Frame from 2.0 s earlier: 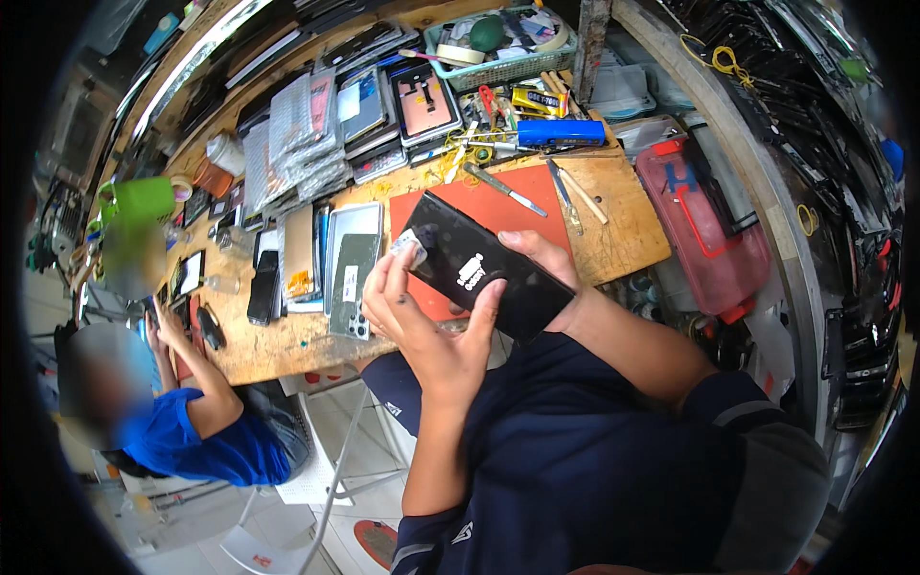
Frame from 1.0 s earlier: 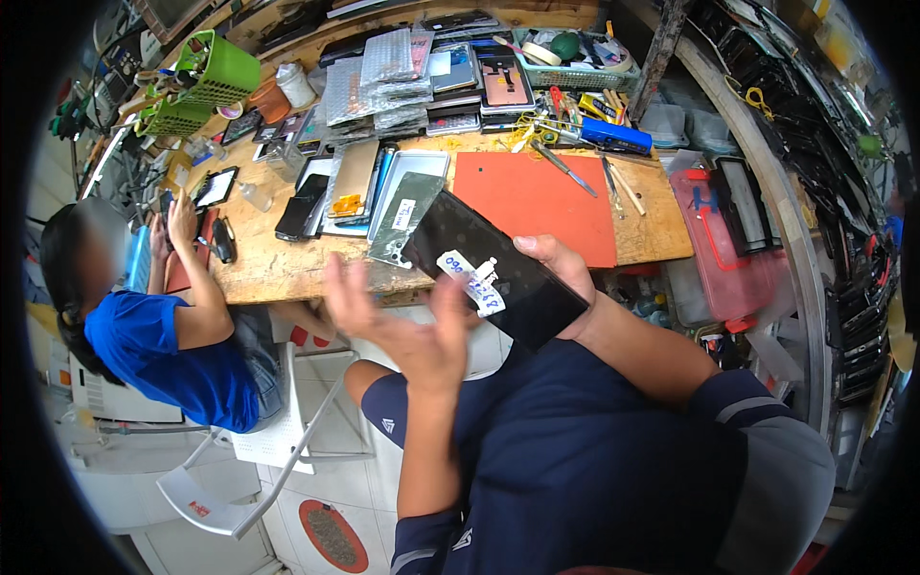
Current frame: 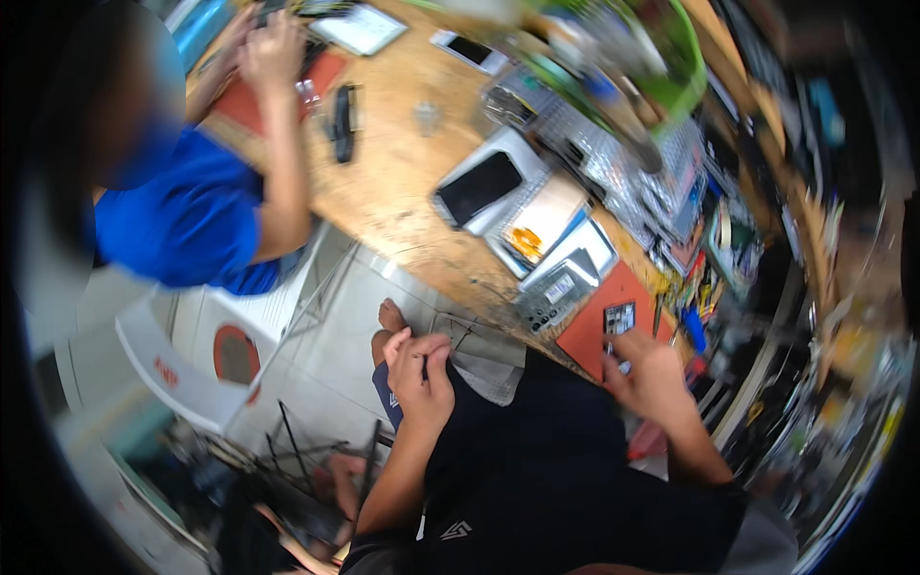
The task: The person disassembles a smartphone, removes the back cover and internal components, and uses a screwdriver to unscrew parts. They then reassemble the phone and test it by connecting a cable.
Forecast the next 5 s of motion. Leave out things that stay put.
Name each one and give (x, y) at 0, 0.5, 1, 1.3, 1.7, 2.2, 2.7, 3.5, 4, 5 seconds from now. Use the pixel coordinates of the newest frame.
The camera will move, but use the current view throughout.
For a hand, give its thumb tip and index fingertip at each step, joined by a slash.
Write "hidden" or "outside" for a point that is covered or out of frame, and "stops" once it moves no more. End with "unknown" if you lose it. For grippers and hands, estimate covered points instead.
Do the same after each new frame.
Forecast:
black charging cable: hidden hidden hidden hidden hidden hidden hidden (231, 574) outside outside
left hand: (433, 342)/(439, 342) (348, 469)/(349, 464) (252, 520)/(248, 513) (210, 508)/(208, 508) (169, 489)/(170, 489) (186, 541)/(179, 533) (194, 546)/(192, 544) (197, 559)/(195, 560) outside (186, 573)/outside
right hand: (607, 361)/(609, 341) (362, 421)/(361, 407) (228, 473)/(228, 462) (190, 469)/(186, 453) (134, 448)/(124, 447) (160, 503)/(163, 507) (247, 574)/(250, 574) outside outside outside

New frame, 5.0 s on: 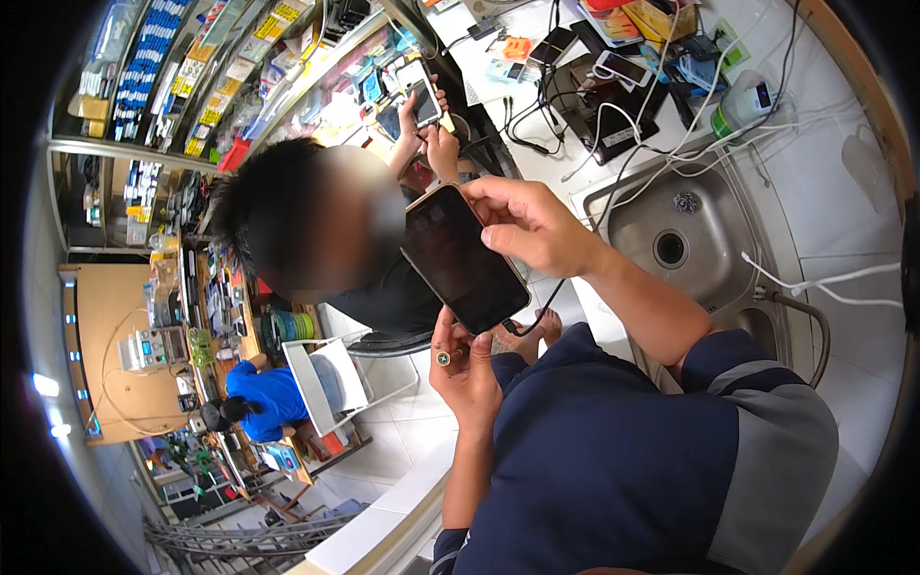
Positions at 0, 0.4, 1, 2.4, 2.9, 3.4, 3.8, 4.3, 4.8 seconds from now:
smartphone in a pink case: (463, 259) (457, 268) (457, 262) (461, 247) (452, 253) (436, 237) (432, 250) stops
black charging cable: (589, 237) (588, 238) (540, 308) (550, 315) (534, 323) (518, 318) (512, 330) stops
left hand: (485, 330)/(443, 303) (485, 338)/(442, 312) (476, 332)/(441, 301) (471, 322)/(441, 289) (472, 327)/(439, 296) (453, 312)/(421, 283) (454, 326)/(419, 296) stops
right hand: (479, 240)/(450, 203) (468, 275)/(449, 220) (466, 266)/(453, 210) (495, 258)/(471, 214) (469, 277)/(460, 210) (488, 290)/(455, 172) (480, 303)/(445, 185) (492, 307)/(439, 202) (494, 302)/(439, 200)

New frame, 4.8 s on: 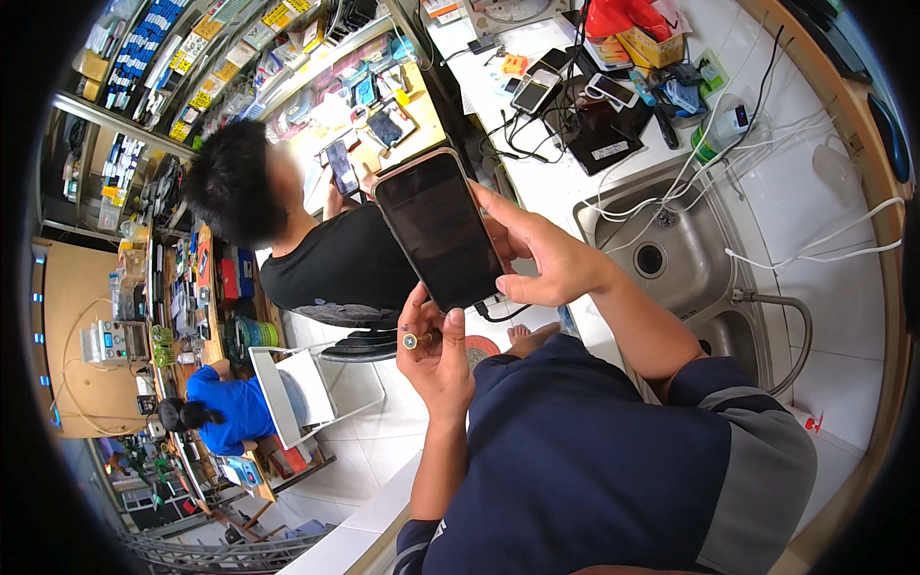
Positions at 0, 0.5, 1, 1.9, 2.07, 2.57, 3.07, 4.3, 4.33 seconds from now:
smartphone in a pink case: (438, 231) (436, 231) (450, 242) (448, 245) (444, 248) (442, 244) (429, 243) (432, 253) (432, 252)
black charging cable: (519, 310) (519, 311) (558, 299) (559, 297) (558, 297) (557, 297) (545, 300) (541, 313) (541, 313)
left hand: (455, 310)/(421, 280) (455, 309)/(420, 281) (465, 321)/(431, 290) (461, 322)/(424, 295) (459, 324)/(422, 297) (458, 322)/(420, 294) (451, 321)/(412, 294) (456, 331)/(416, 304) (456, 330)/(417, 304)
right hand: (507, 283)/(461, 176) (501, 281)/(460, 173) (495, 222)/(481, 207) (481, 223)/(482, 221) (474, 230)/(483, 223) (475, 231)/(476, 221) (473, 243)/(458, 217) (472, 262)/(454, 226) (472, 262)/(454, 225)

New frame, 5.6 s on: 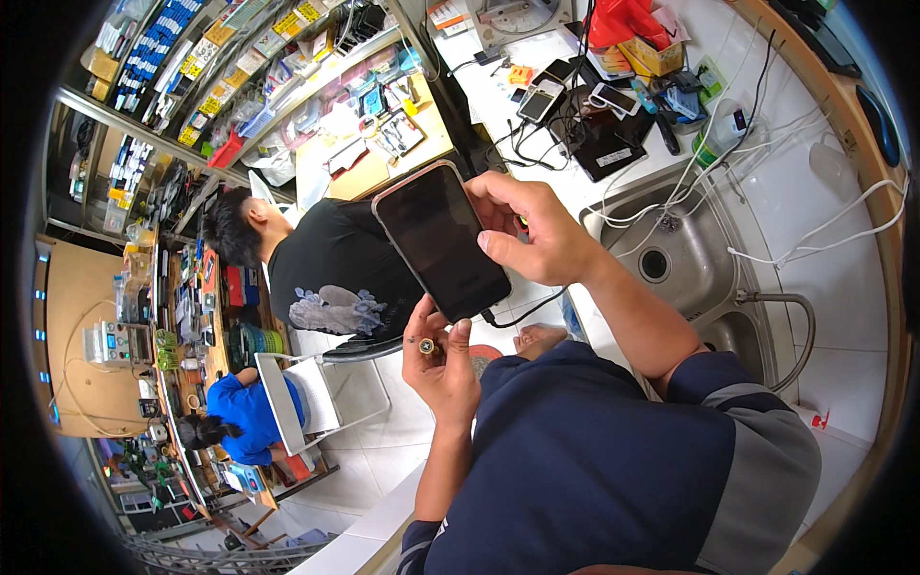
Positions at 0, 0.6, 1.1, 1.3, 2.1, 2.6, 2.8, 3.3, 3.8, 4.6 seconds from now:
right hand: (482, 244)/(460, 209) (480, 263)/(457, 206) (475, 251)/(455, 205) (475, 249)/(458, 208) (476, 256)/(462, 209) (477, 260)/(459, 208) (479, 260)/(458, 209) (479, 254)/(458, 210) (489, 240)/(461, 211) (477, 237)/(469, 216)

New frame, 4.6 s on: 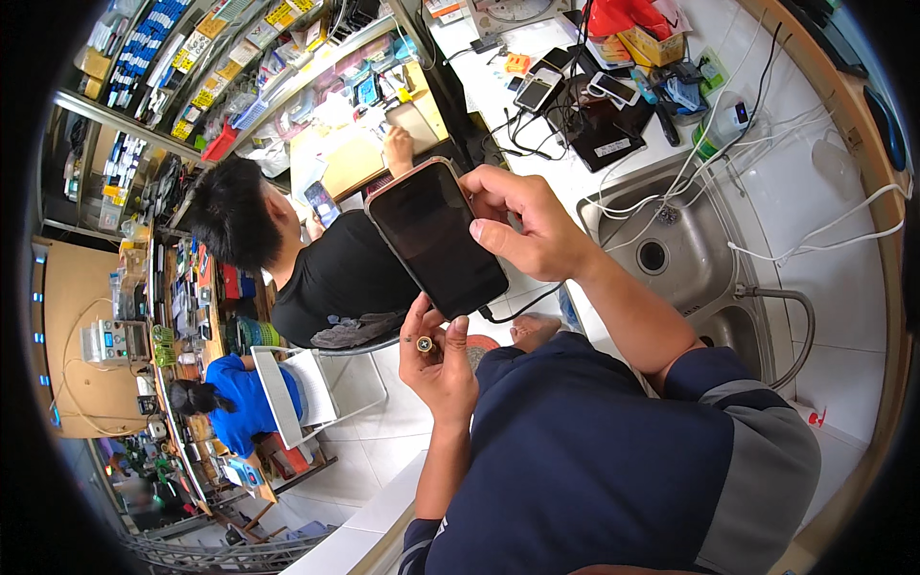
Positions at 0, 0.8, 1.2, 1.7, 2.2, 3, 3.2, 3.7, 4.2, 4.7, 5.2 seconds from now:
smartphone in a pink case: (436, 239) (435, 242) (433, 241) (408, 237) (409, 238) (429, 242) (422, 243) (416, 236) (409, 238) stops
black charging cable: (546, 293) (547, 295) (546, 295) (507, 310) (510, 306) (539, 296) (529, 300) (526, 309) (521, 309) (487, 318) (498, 316)
left hand: (460, 318)/(422, 292) (459, 320)/(421, 294) (456, 320)/(418, 294) (430, 312)/(393, 288) (434, 314)/(397, 289) (453, 315)/(417, 292) (450, 318)/(411, 295) (444, 316)/(404, 290) (439, 317)/(399, 293) stops
right hand: (472, 231)/(464, 209) (454, 231)/(456, 215) (460, 225)/(452, 208) (486, 281)/(428, 186) (478, 279)/(427, 188) (461, 244)/(451, 219) (451, 259)/(443, 213) (471, 268)/(433, 189) (472, 270)/(428, 185) (448, 285)/(428, 181) (475, 284)/(427, 180)

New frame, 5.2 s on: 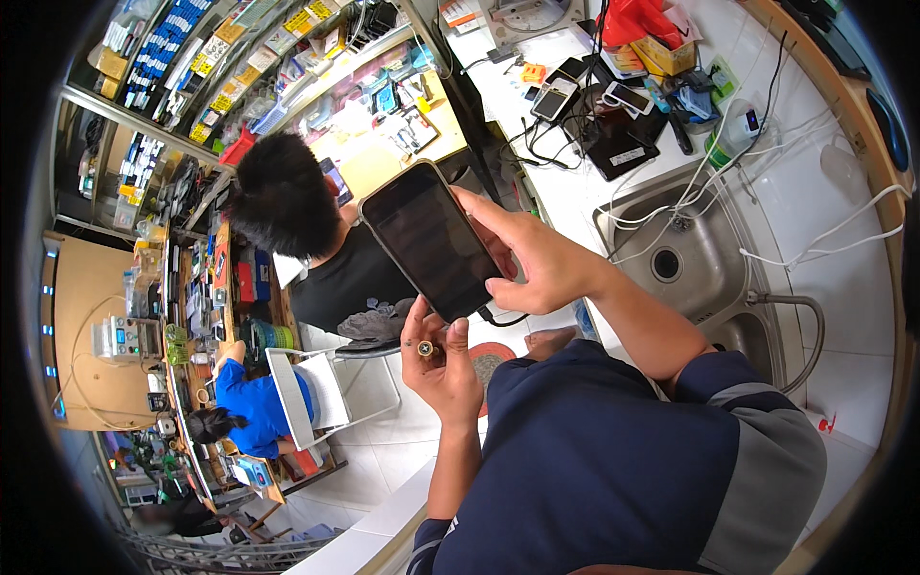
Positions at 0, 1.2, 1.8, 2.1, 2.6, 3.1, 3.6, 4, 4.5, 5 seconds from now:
smartphone in a pink case: (430, 241) (436, 243) (438, 244) (436, 243) (436, 242) (434, 242) (439, 239) (439, 275) stops
black charging cable: (517, 319) (535, 311) (514, 327) (540, 308) (538, 306) (537, 306) (548, 304) (602, 274) stops
left hand: (459, 319)/(419, 294) (468, 318)/(428, 294) (460, 316)/(424, 293) (461, 316)/(426, 293) (462, 315)/(424, 294) (461, 315)/(423, 293) (454, 313)/(425, 289) (357, 255)/(411, 206) (341, 270)/(415, 216) (344, 266)/(407, 215)
right hand: (496, 287)/(451, 186) (492, 272)/(452, 196) (498, 301)/(454, 191) (480, 252)/(452, 191) (486, 242)/(453, 194) (484, 242)/(451, 193) (481, 233)/(454, 204) (474, 257)/(460, 242) (485, 272)/(477, 260) (481, 264)/(473, 253)

